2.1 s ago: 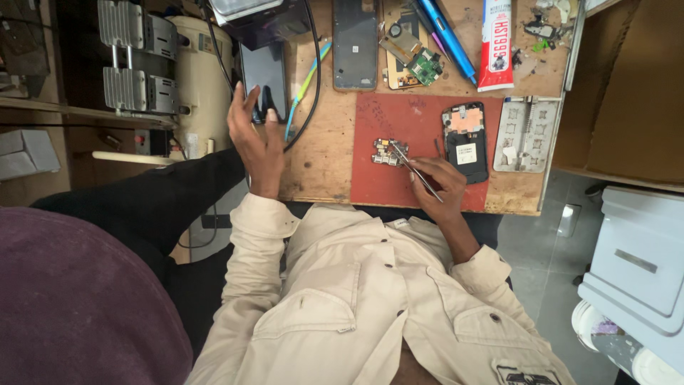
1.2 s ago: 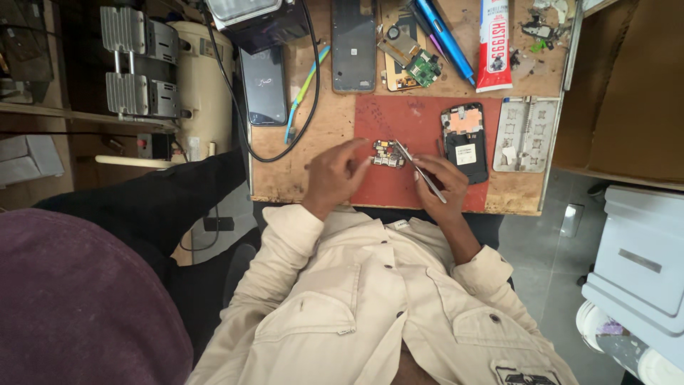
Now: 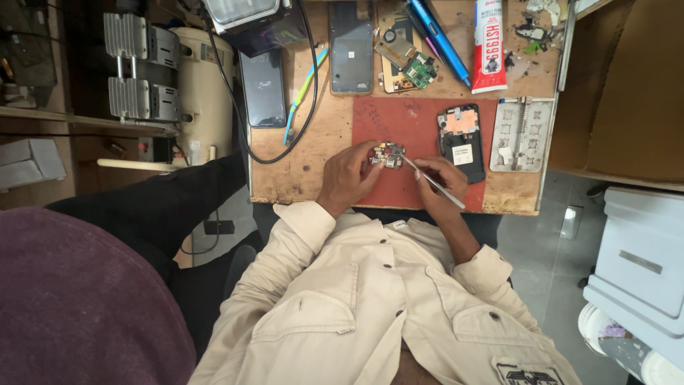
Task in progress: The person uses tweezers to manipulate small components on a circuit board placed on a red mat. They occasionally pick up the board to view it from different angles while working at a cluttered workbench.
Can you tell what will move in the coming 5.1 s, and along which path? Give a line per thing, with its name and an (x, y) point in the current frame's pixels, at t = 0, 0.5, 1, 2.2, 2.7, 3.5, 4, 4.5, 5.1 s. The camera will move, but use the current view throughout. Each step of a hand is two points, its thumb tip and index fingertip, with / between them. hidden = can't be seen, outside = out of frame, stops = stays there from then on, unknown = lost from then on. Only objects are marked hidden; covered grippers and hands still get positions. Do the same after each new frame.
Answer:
left hand: (381, 163)/(378, 143) (397, 195)/(389, 188) (396, 187)/(386, 182) (388, 174)/(385, 174) (388, 175)/(386, 174) (384, 173)/(378, 150) (381, 175)/(372, 138) (380, 173)/(372, 145) (379, 174)/(372, 146)
right hand: (417, 170)/(418, 162) (404, 188)/(408, 180) (419, 179)/(421, 175) (415, 172)/(417, 170) (411, 169)/(415, 163) (420, 166)/(426, 161) (415, 169)/(420, 162) stops

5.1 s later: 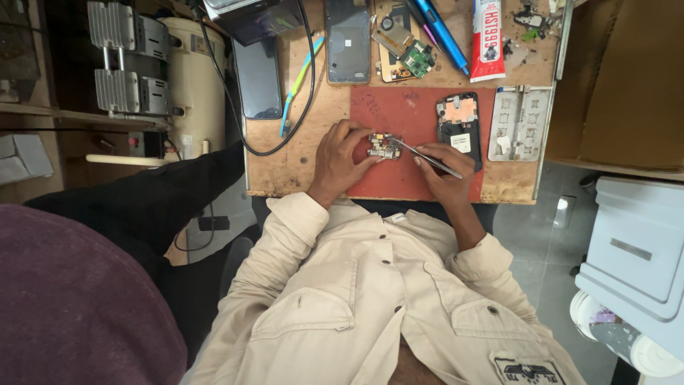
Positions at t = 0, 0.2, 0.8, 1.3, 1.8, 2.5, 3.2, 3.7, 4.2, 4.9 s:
metal tweezers: (427, 158) (427, 161) (411, 160) (413, 160) (408, 166) (411, 162) (406, 167) (388, 170) (414, 155) (414, 156)
right hand: (417, 156)/(422, 148) (416, 157)/(421, 150) (403, 155)/(403, 149) (405, 156)/(404, 148) (397, 160)/(397, 153) (403, 157)/(400, 147) (394, 162)/(394, 152) (388, 170)/(381, 155) (403, 153)/(403, 141) (403, 150)/(402, 141)

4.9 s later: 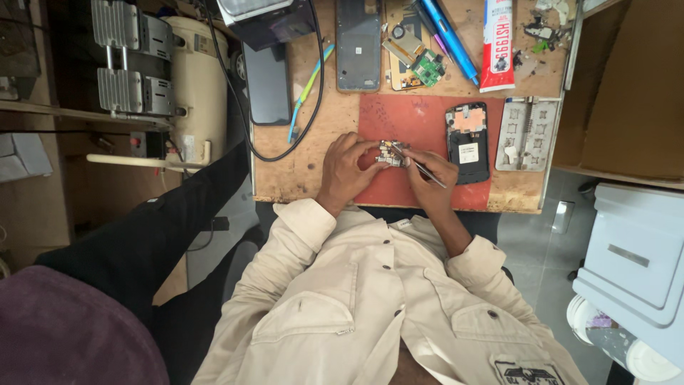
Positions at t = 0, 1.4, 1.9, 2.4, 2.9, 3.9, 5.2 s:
left hand: (386, 166)/(377, 145) (380, 148)/(376, 150) (367, 137)/(364, 135) (383, 164)/(374, 142) stops

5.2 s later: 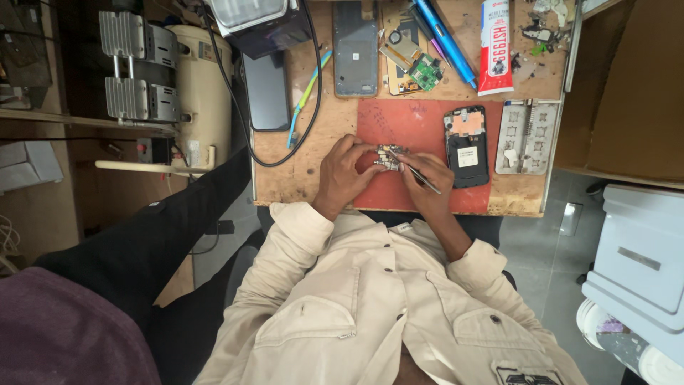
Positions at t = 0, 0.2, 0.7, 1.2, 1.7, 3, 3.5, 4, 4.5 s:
metal tweezers: (414, 171) (413, 171) (412, 172) (413, 172) (415, 175) (449, 183) (437, 183) (441, 178) (442, 176)
left hand: (384, 168)/(372, 148) (384, 168)/(372, 148) (384, 168)/(372, 148) (384, 169)/(372, 149) (383, 167)/(373, 149) (377, 147)/(375, 134) (377, 172)/(377, 141) stops
right hand: (402, 164)/(402, 154) (402, 165)/(402, 153) (401, 165)/(401, 154) (402, 165)/(401, 155) (402, 169)/(405, 156) (438, 171)/(435, 166) (423, 178)/(427, 172) (430, 174)/(431, 168) (431, 173)/(431, 168)

